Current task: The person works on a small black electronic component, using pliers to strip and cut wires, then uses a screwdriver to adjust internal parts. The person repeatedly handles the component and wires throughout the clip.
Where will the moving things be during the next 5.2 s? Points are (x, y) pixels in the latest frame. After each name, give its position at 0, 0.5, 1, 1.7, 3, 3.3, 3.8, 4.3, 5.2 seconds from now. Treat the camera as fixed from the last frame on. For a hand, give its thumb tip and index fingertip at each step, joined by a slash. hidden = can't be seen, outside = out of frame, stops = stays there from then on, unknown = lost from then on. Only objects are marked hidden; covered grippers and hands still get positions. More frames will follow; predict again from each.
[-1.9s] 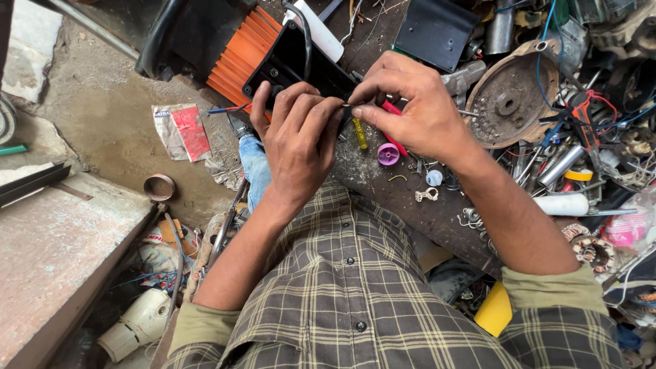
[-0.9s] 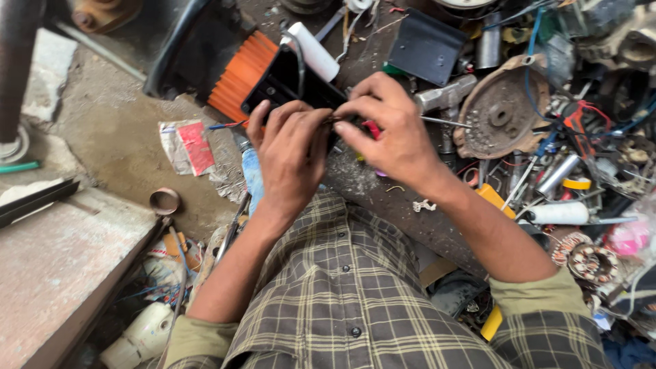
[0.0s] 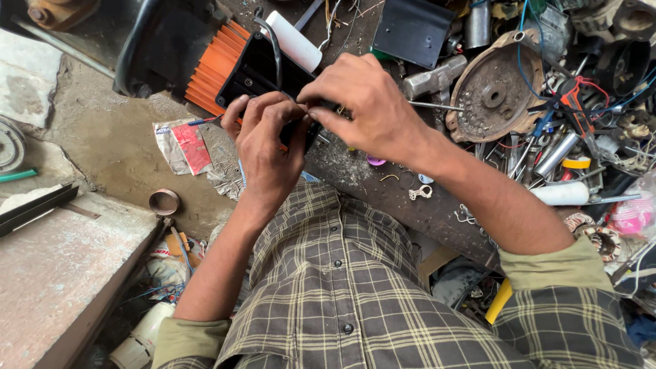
left hand: (307, 118)/(298, 111) (304, 117)/(306, 105) (307, 112)/(303, 107) (298, 116)/(305, 99) (300, 101)/(297, 95) (302, 106)/(298, 94) (298, 105)/(297, 93) (301, 103)/(297, 94) (304, 113)/(303, 98)
right hand: (312, 114)/(309, 97) (311, 138)/(312, 124) (321, 110)/(327, 95) (326, 100)/(324, 94) (316, 96)/(323, 87) (316, 94)/(321, 85) (315, 97)/(314, 81) (322, 103)/(317, 96) (319, 107)/(325, 94)

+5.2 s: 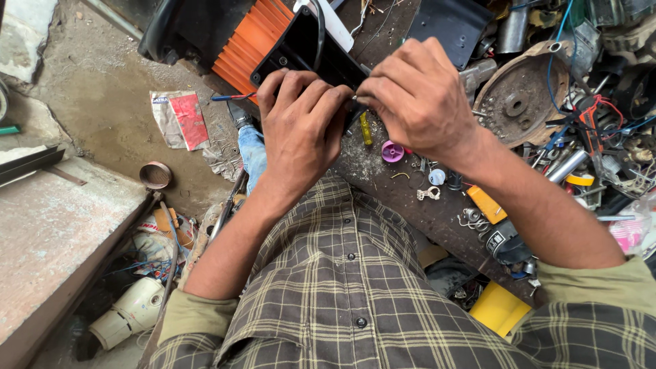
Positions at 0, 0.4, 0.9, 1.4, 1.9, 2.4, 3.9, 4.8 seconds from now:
right hand: (361, 99)/(370, 87) (371, 110)/(375, 86) (363, 98)/(362, 88) (362, 98)/(359, 85) (360, 92)/(359, 87) (374, 101)/(363, 84) (359, 100)/(368, 82) (359, 106)/(367, 86)

